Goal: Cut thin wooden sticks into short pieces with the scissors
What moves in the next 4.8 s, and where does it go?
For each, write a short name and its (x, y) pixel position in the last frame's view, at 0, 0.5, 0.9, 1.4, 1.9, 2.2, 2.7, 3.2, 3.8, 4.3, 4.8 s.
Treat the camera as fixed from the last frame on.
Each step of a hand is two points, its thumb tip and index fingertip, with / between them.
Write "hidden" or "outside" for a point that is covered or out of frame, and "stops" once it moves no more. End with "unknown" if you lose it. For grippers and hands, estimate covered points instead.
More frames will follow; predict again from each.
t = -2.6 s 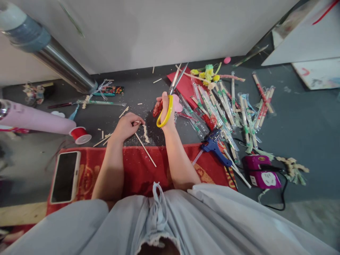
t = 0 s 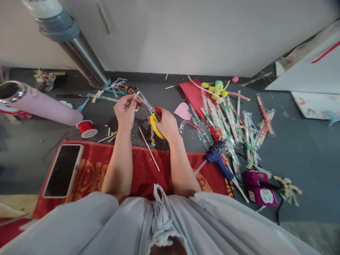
scissors with yellow and red handles: (152, 113) (153, 112) (152, 112) (152, 112) (168, 103) (168, 102) (168, 103) (157, 107) (152, 112) (152, 112) (154, 109)
short wooden stick: (135, 96) (140, 100) (141, 100) (142, 99) (166, 85) (168, 84) (167, 84) (149, 92) (142, 99) (143, 100) (147, 96)
left hand: (136, 96)/(136, 97) (142, 101)/(141, 101) (143, 101)/(142, 102) (144, 101)/(142, 101) (169, 132)/(167, 99) (171, 132)/(165, 96) (171, 132)/(167, 101) (149, 102)/(146, 92) (141, 101)/(138, 111) (144, 101)/(140, 111) (148, 102)/(149, 101)
right hand: (146, 117)/(154, 111) (144, 116)/(152, 113) (144, 116)/(152, 115) (145, 116)/(153, 115) (158, 104)/(160, 114) (158, 103)/(158, 110) (158, 104)/(159, 112) (150, 112)/(155, 114) (146, 117)/(151, 113) (144, 117)/(150, 114) (147, 113)/(152, 115)

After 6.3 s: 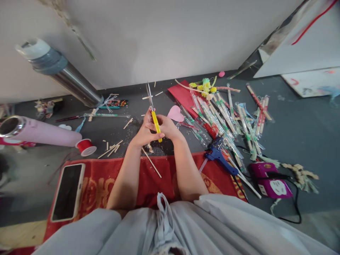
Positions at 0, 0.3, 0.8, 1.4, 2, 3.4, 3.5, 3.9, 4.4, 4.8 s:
scissors with yellow and red handles: (153, 110) (152, 112) (150, 111) (143, 118) (144, 120) (155, 109) (155, 109) (157, 108) (145, 118) (146, 119)
short wooden stick: (148, 98) (146, 98) (144, 98) (131, 108) (132, 112) (150, 95) (151, 95) (153, 94) (133, 109) (133, 111)
left hand: (162, 137)/(154, 107) (161, 137)/(154, 109) (159, 136)/(152, 107) (126, 111)/(132, 113) (129, 113)/(134, 121) (167, 141)/(156, 107) (167, 141)/(155, 107) (166, 139)/(156, 108) (133, 111)/(133, 109) (131, 112)/(135, 118)
right hand: (145, 126)/(150, 124) (145, 126)/(148, 123) (145, 125)/(148, 121) (143, 128)/(145, 118) (140, 131)/(144, 119) (148, 115)/(149, 118) unknown

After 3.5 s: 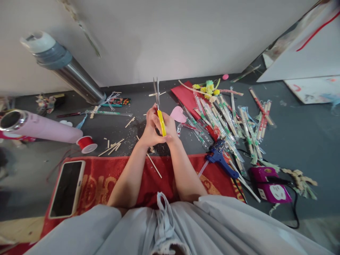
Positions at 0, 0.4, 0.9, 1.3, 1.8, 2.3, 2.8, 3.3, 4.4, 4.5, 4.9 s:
scissors with yellow and red handles: (158, 109) (160, 108) (148, 118) (148, 118) (148, 120) (147, 120) (147, 120) (159, 109) (158, 110) (155, 112) (149, 116)
short wooden stick: (154, 94) (156, 93) (136, 108) (136, 110) (136, 112) (135, 112) (134, 112) (155, 95) (153, 95) (147, 99) (136, 109)
left hand: (169, 141)/(158, 107) (168, 139)/(159, 107) (136, 110)/(136, 108) (134, 111)/(137, 117) (136, 112)/(137, 118) (137, 112)/(133, 119) (135, 108)/(132, 119) (163, 133)/(158, 107) (156, 126)/(153, 105) (143, 115)/(145, 103) (138, 111)/(138, 114)

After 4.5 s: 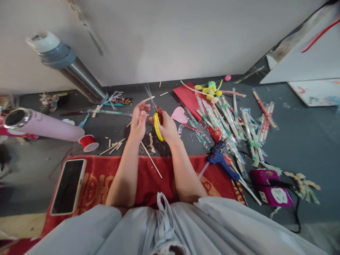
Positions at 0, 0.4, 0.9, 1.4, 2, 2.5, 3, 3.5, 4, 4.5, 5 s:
scissors with yellow and red handles: (156, 112) (150, 116) (150, 118) (150, 117) (151, 117) (150, 118) stops
short wooden stick: (149, 99) (138, 109) stops
left hand: (144, 115)/(147, 103) (140, 111)/(140, 114) (139, 110)/(138, 117) (139, 110)/(139, 117) (134, 110)/(138, 118) (138, 109)/(136, 119) (141, 108)/(140, 120) (141, 108)/(140, 120) (139, 108)/(140, 119) (137, 111)/(137, 121) (137, 110)/(135, 121)
right hand: (148, 118)/(155, 118) (144, 124)/(152, 116) (144, 125)/(150, 116) (145, 125)/(152, 116) (143, 127)/(152, 115) (142, 128)/(151, 117) (143, 126)/(150, 116) (143, 126)/(150, 117) (144, 126)/(150, 117) (143, 127)/(149, 119) (143, 128)/(149, 121)

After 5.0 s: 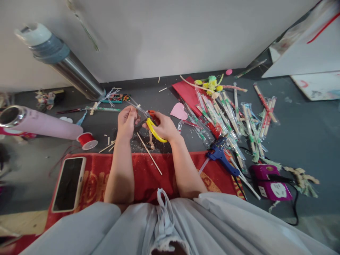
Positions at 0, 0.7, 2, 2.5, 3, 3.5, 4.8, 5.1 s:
scissors with yellow and red handles: (148, 117) (148, 116) (157, 107) (158, 107) (150, 112) (149, 115) stops
short wooden stick: (138, 107) (138, 108) (153, 93) (154, 93) (140, 103) (138, 107) hidden (140, 108)
left hand: (135, 106)/(134, 118) (136, 107)/(132, 120) (167, 137)/(161, 104) (167, 136)/(159, 104) (129, 104)/(137, 106) (136, 107)/(138, 116) unknown
right hand: (142, 125)/(148, 117) (141, 124)/(148, 117) (150, 111)/(150, 117) (150, 111)/(151, 118) (143, 118)/(151, 115) (144, 121)/(152, 116) (144, 124)/(152, 114) (141, 125)/(150, 115)

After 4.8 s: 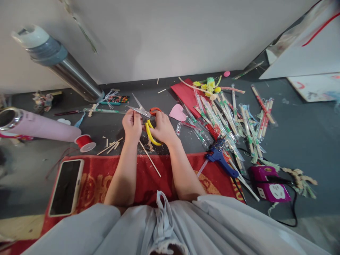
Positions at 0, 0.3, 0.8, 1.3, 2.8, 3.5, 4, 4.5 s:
scissors with yellow and red handles: (149, 116) (148, 117) (147, 119) (147, 120) (148, 117) (147, 119) (151, 113) (163, 108)
short wooden stick: hidden (139, 110) (138, 111) (138, 111) (137, 111) (137, 112) (143, 103) (159, 95)
right hand: (142, 126)/(150, 116) (140, 127)/(149, 117) (139, 127)/(146, 120) (141, 128)/(147, 121) (139, 128)/(148, 116) (139, 128)/(146, 119) (143, 118)/(149, 121) (148, 115)/(150, 117)

